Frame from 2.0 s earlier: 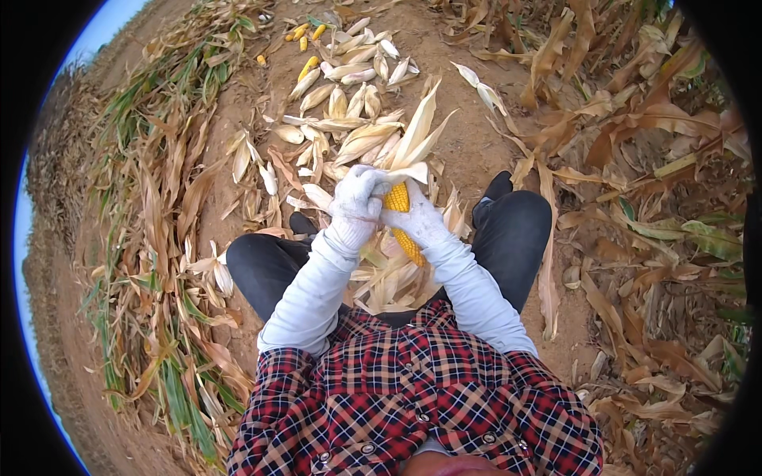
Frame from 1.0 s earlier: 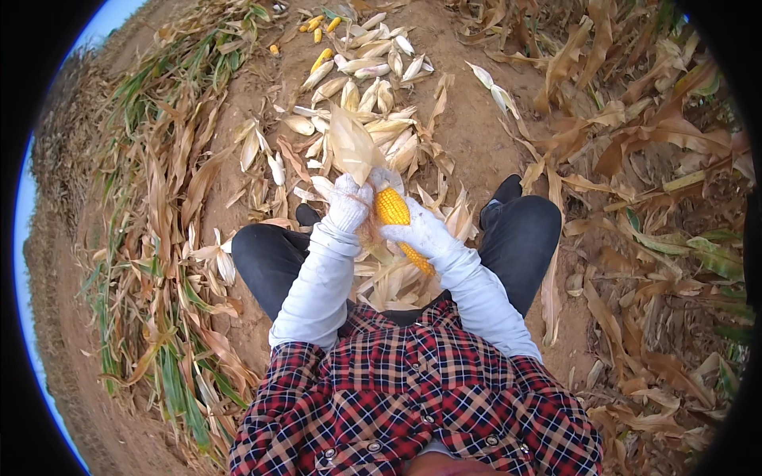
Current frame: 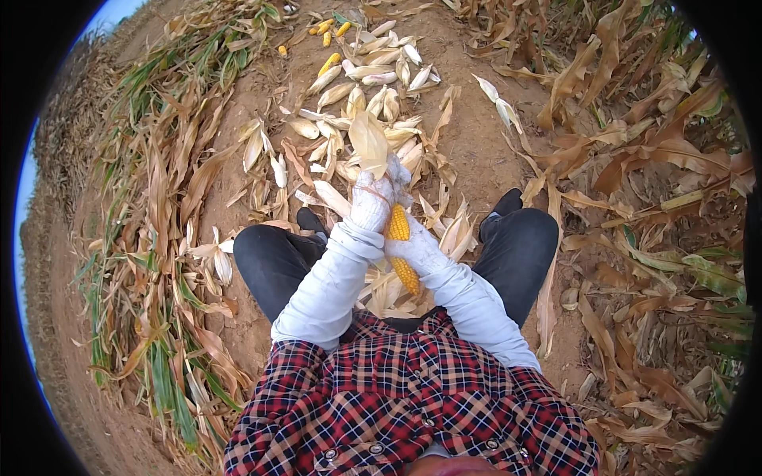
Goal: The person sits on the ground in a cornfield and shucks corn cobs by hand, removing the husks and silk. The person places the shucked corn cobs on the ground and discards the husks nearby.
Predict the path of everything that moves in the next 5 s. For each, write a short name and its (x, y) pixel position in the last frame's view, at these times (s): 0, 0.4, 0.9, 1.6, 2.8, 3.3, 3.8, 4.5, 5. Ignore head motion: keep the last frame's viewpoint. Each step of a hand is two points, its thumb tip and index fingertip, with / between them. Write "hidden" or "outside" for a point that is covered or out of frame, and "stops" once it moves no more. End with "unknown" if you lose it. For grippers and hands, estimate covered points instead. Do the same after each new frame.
plump yellow corn cob: (401, 246) (403, 242) (407, 243) (439, 212) (374, 165) (360, 125) (374, 128) (303, 62) hidden
bunch of pale corn husks: (369, 145) (340, 142) (326, 150) (314, 155) hidden hidden hidden hidden hidden
left hand: (381, 163)/(391, 158) (365, 147)/(381, 159) (352, 146)/(372, 165) (353, 178)/(352, 174) (369, 184)/(395, 184) (369, 178)/(375, 171) (374, 188)/(395, 192) (305, 89)/(310, 94) (379, 221)/(377, 224)
right hand: (377, 241)/(377, 211) (384, 240)/(381, 206) (393, 239)/(375, 208) (467, 187)/(420, 179) (419, 132)/(406, 119) (413, 133)/(404, 137) (423, 117)/(424, 135) (428, 117)/(426, 128) (413, 143)/(413, 143)

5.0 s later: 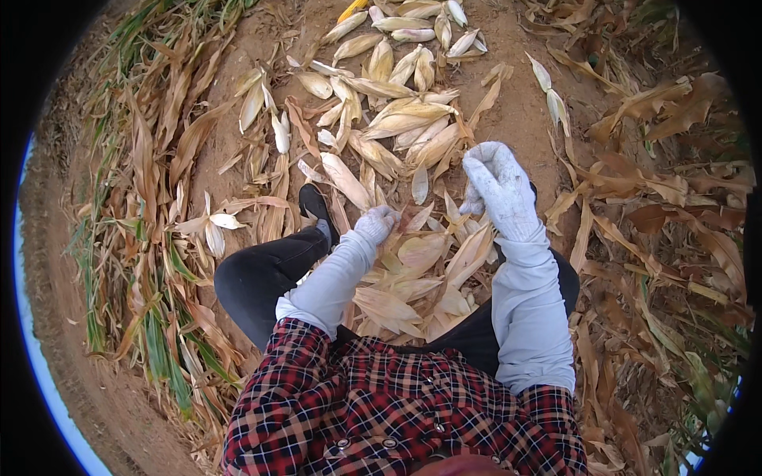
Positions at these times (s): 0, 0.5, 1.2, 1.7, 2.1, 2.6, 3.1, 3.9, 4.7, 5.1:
ear of corn with orange tip: (345, 181) (345, 181) (337, 172) (372, 166) (399, 253) (375, 293) (466, 248) (414, 238) (435, 267) (475, 233)
cream outer corn husk: hidden hidden hidden hidden hidden hidden hidden hidden (412, 219) (353, 206)
left hand: (394, 214)/(391, 214) (357, 211)/(352, 214) (367, 188)/(358, 191) (401, 169)/(384, 147) (379, 177)/(364, 148) (349, 196)/(355, 187) (353, 239)/(363, 236) (405, 267)/(392, 219) (395, 261)/(391, 257) (336, 224)/(350, 211)
right hand: (465, 168)/(463, 162) (440, 256)/(440, 235) (422, 248)/(419, 217) (437, 193)/(425, 187) (431, 215)/(399, 215) (417, 236)/(373, 222) (489, 209)/(434, 192) (448, 205)/(410, 192) (455, 207)/(415, 195) (488, 198)/(459, 178)

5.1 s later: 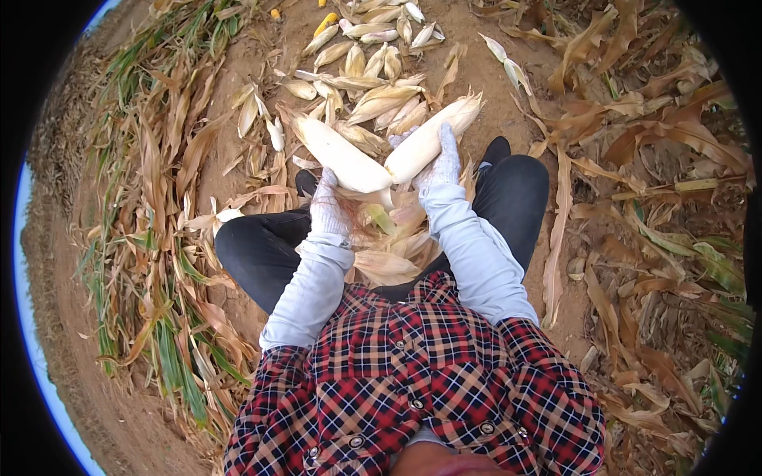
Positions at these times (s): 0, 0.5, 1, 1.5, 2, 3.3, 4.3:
ear of corn with orange tip: (433, 139) (437, 130) (428, 138) (399, 159) (423, 159) (393, 162) (406, 147)
cream outer corn husk: (339, 155) (320, 162) (347, 229) (348, 221) (351, 230) hidden hidden
left hand: (326, 169)/(338, 162) (395, 186)/(383, 155) (407, 199)/(402, 187) (401, 235)/(390, 231) (411, 233)/(402, 225) (355, 119)/(358, 120) (368, 202)/(354, 186)
right hand: (447, 125)/(425, 124) (428, 130)/(436, 116) (434, 129)/(415, 122) (400, 144)/(391, 150) (445, 131)/(421, 135) (409, 145)/(384, 146) (421, 136)/(403, 138)

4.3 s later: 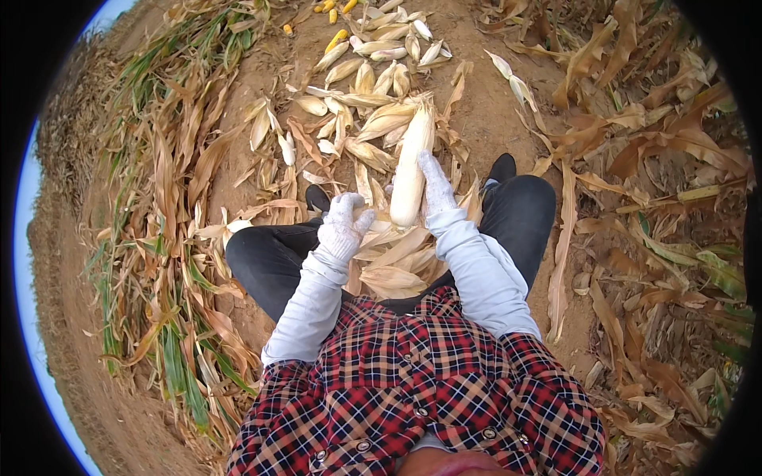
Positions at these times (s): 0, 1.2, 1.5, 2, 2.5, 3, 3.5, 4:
ear of corn with orange tip: (412, 164) (400, 174) (412, 165) (437, 157) (431, 155) (436, 161) (436, 163) (429, 164)
broad cream corn husk: hidden (394, 153) (386, 162) (372, 237) (386, 269) (395, 268) (398, 276) (391, 275)
left hand: (375, 217)/(361, 202) (386, 204)/(382, 203) (365, 192)/(368, 191) (380, 220)/(378, 204) (424, 216)/(402, 182) (416, 204)/(399, 190) (425, 202)/(423, 189) (423, 207)/(422, 198)
right hand: (425, 153)/(409, 155) (410, 165)/(391, 168) (420, 156)/(400, 155) (429, 157)/(434, 147) (422, 160)/(422, 149) (423, 162)/(418, 161) (420, 167)/(429, 157) (413, 169)/(422, 160)

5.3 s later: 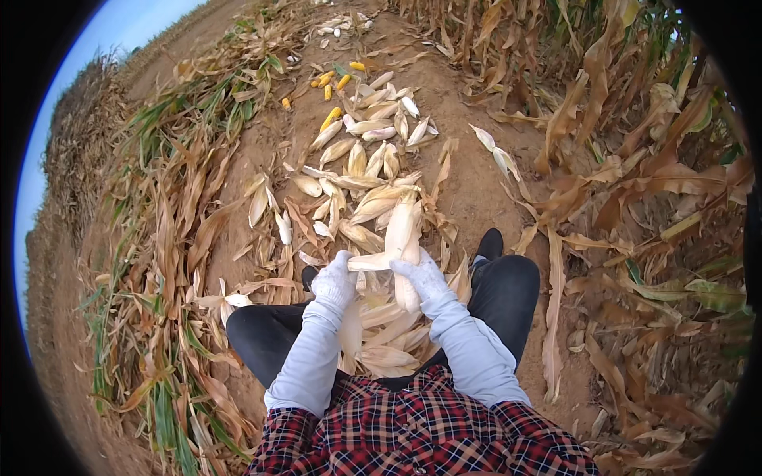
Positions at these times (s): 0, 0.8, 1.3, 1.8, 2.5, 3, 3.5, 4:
ear of corn with orange tip: (405, 253) (411, 250) (399, 272) (405, 265) (413, 271) (398, 286) (394, 290) (406, 282)
left hand: (353, 268)/(346, 258) (375, 268)/(379, 265) (381, 264)/(376, 256) (394, 263)/(392, 257) (398, 255)/(397, 252) (371, 244)/(375, 238) (363, 244)/(369, 244) (352, 244)/(361, 243)
right hand: (394, 261)/(399, 246) (407, 251)/(402, 248) (399, 270)/(394, 261) (415, 256)/(397, 253) (430, 256)/(403, 261) (412, 271)/(392, 275) (407, 274)/(390, 281) (425, 261)/(394, 273)

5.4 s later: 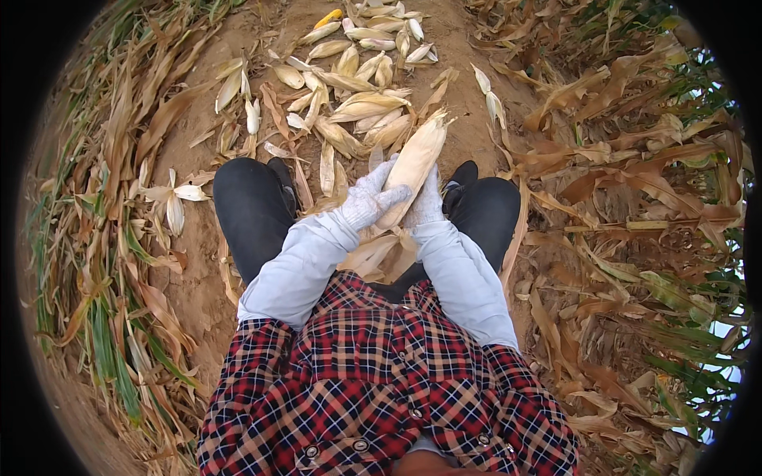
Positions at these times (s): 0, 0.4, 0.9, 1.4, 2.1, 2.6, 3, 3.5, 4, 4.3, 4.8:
ear of corn with orange tip: (412, 170) (406, 176) (435, 177) (431, 174) (436, 173) (432, 176) (428, 177) (428, 179) (427, 178) (428, 177) (371, 162)
bunch of thin inner corn husks: hidden (394, 168) (366, 148) (350, 174) (340, 160) (370, 176) (347, 213) (342, 217) (346, 218) hidden hidden
left hand: (406, 190)/(399, 163) (399, 184)/(386, 170) (352, 151)/(351, 137) (322, 143)/(297, 129) (334, 158)/(329, 160) (370, 171)/(355, 137) (396, 204)/(387, 179) (380, 198)/(377, 189) (375, 228)/(372, 214) (380, 196)/(373, 185) (386, 176)/(380, 165)
right hand: (432, 161)/(401, 153) (431, 165)/(394, 159) (453, 163)/(431, 156) (433, 167)/(439, 157) (451, 164)/(442, 157) (439, 165)/(441, 158) (448, 166)/(434, 156) (446, 165)/(431, 159) (426, 165)/(431, 158) (439, 162)/(435, 159) (416, 168)/(406, 154)

